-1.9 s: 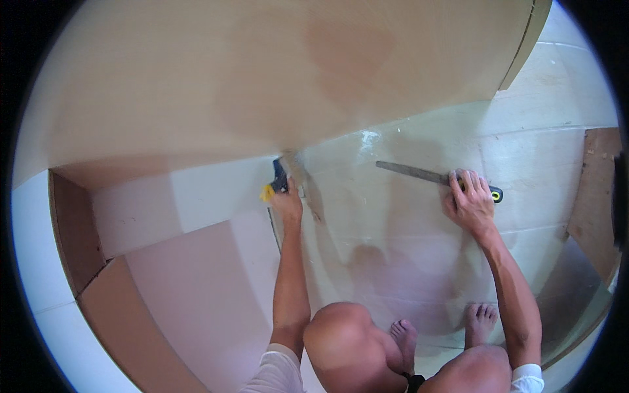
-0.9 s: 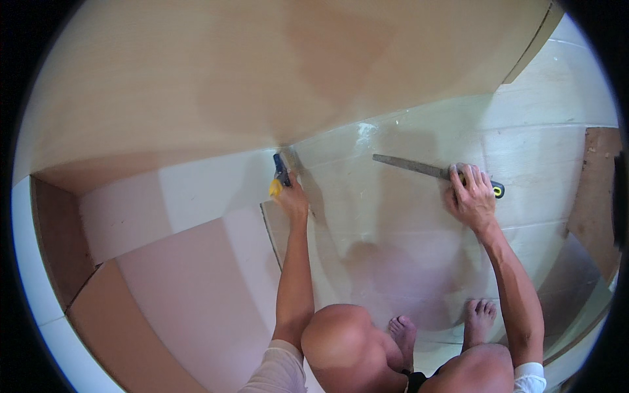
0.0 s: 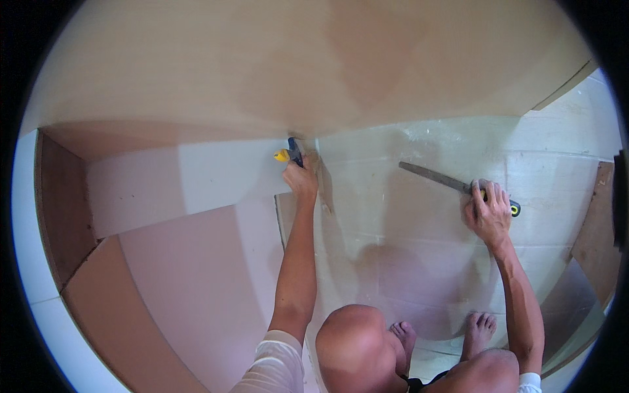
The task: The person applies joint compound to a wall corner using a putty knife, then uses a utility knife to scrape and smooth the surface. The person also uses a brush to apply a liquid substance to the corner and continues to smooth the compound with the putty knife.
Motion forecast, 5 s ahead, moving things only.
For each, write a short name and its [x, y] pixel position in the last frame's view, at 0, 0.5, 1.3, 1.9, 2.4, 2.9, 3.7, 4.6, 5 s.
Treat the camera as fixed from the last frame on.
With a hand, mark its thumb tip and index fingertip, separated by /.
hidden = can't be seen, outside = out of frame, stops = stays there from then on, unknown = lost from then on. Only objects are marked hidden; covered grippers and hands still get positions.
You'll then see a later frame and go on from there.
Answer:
paintbrush with blue and yellow handle: [295, 150] [319, 148] [337, 150] [312, 243] [290, 156] [329, 279] [340, 282] stops
metal file with black and yellow handle: [460, 186] [458, 184] [458, 182] [457, 220] [457, 219] [455, 214] [390, 254] [322, 216] [318, 209]
left hand: [304, 154]/[298, 150] [316, 153]/[313, 151] [352, 160]/[349, 150] [346, 235]/[349, 225] [303, 177]/[305, 183] [327, 283]/[325, 276] [302, 222]/[294, 219] [313, 224]/[293, 219] [313, 226]/[295, 220]
right hand: [473, 203]/[476, 180] [472, 203]/[475, 182] [469, 198]/[472, 181] [471, 230]/[472, 215] [470, 230]/[472, 212] [472, 228]/[468, 209] [401, 267]/[398, 248] [318, 211]/[326, 197] [315, 208]/[321, 195]

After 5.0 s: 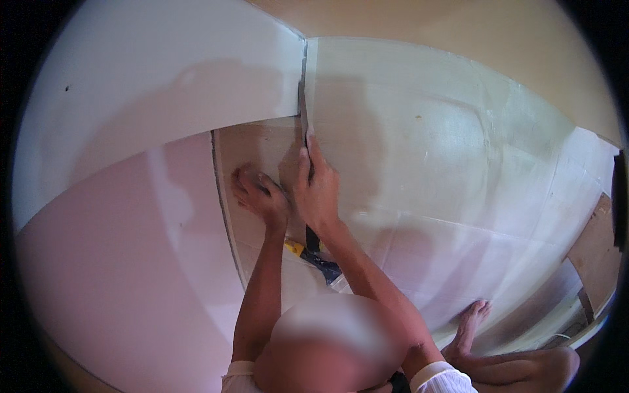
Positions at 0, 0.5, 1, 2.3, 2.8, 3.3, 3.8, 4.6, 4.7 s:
paintbrush with blue and yellow handle: [329, 270] [329, 270] [329, 270] [290, 99] [324, 43] [297, 47] [294, 89] hidden hidden
metal file with black and yellow handle: [308, 157] [311, 148] [356, 132] [463, 222] [463, 221] [467, 223] [464, 229] [489, 252] [489, 252]
left hand: [272, 176]/[245, 166] [274, 176]/[250, 167] [270, 174]/[249, 165] [315, 119]/[288, 111] [316, 56]/[295, 54] [309, 62]/[293, 54] [320, 109]/[297, 97] [347, 196]/[334, 178] [350, 195]/[336, 175]
right hand: [304, 156]/[312, 135] [307, 133]/[313, 115] [348, 129]/[358, 99] [447, 231]/[458, 207] [442, 233]/[455, 207] [444, 230]/[455, 206] [444, 212]/[447, 192] unknown

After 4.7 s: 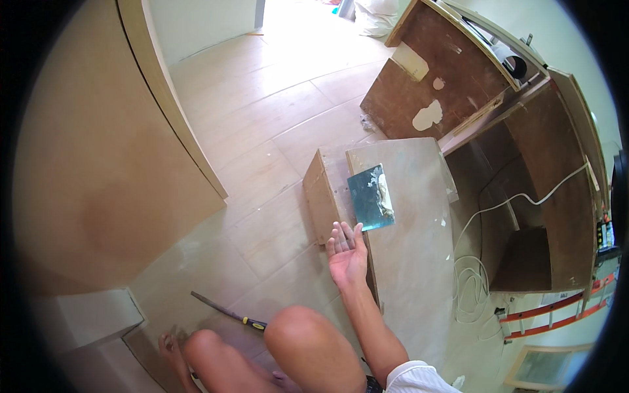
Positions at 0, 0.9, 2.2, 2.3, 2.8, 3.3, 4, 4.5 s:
flat blue steel putty knife with white compound: [371, 198] [212, 273] [193, 311] [189, 320] [179, 369] [182, 364] stops
left hand: [170, 336]/[165, 333] [198, 288]/[203, 279] [182, 319]/[185, 310] [179, 328]/[183, 319] [178, 378]/[178, 369] [177, 373]/[179, 365] stops
right hand: [363, 226]/[344, 224] [234, 313]/[245, 316] [237, 310]/[213, 310] [222, 313]/[200, 312] [141, 290]/[135, 281] [138, 291]/[132, 279] [149, 307]/[140, 289] [143, 299]/[134, 280]

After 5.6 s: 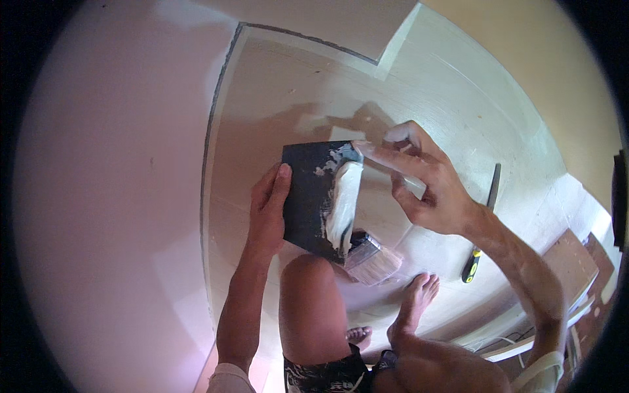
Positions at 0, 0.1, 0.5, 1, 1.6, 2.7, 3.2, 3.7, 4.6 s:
flat blue steel putty knife with white compound: [321, 199] [329, 199] [343, 177] [334, 199] [330, 194] [325, 192] stops
left hand: [281, 166]/[301, 169] [290, 166]/[311, 169] [302, 157]/[315, 157] [298, 190]/[314, 182] [296, 187]/[310, 181] stops
right hand: [403, 186]/[363, 151] [411, 189]/[371, 155] [426, 182]/[407, 159] [415, 32]/[409, 18] [400, 41]/[402, 16] [384, 101]/[385, 59] [381, 111]/[380, 71] [415, 44]/[411, 15] [379, 90]/[390, 48]

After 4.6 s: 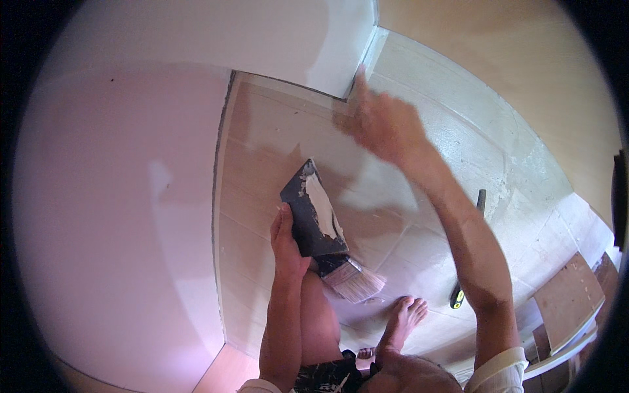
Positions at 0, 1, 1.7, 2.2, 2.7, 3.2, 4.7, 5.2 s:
flat blue steel putty knife with white compound: [313, 211] [329, 216] [317, 209] stops
right hand: [357, 121]/[369, 77] [391, 229]/[358, 198] [390, 81]/[386, 61] [378, 68]/[384, 47] [366, 101]/[377, 73] [371, 80]/[381, 47] [363, 120]/[369, 72] [378, 67]/[388, 35]

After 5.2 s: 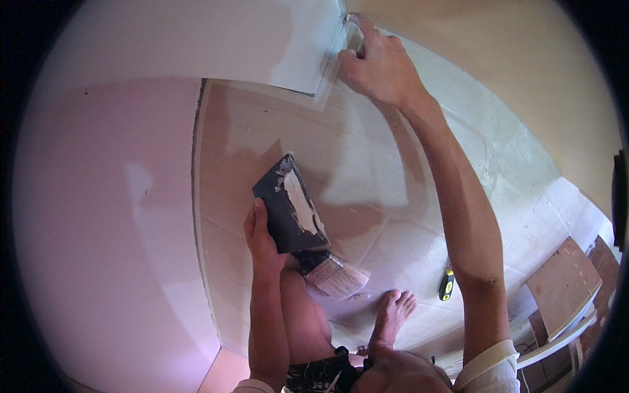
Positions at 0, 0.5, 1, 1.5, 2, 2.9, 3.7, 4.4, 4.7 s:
right hand: [346, 55]/[358, 23] [337, 62]/[349, 36] [314, 117]/[326, 87] [333, 44]/[327, 27] [354, 50]/[357, 32] [348, 56]/[352, 34] [327, 102]/[335, 71] [355, 69]/[359, 35] [347, 62]/[357, 31]

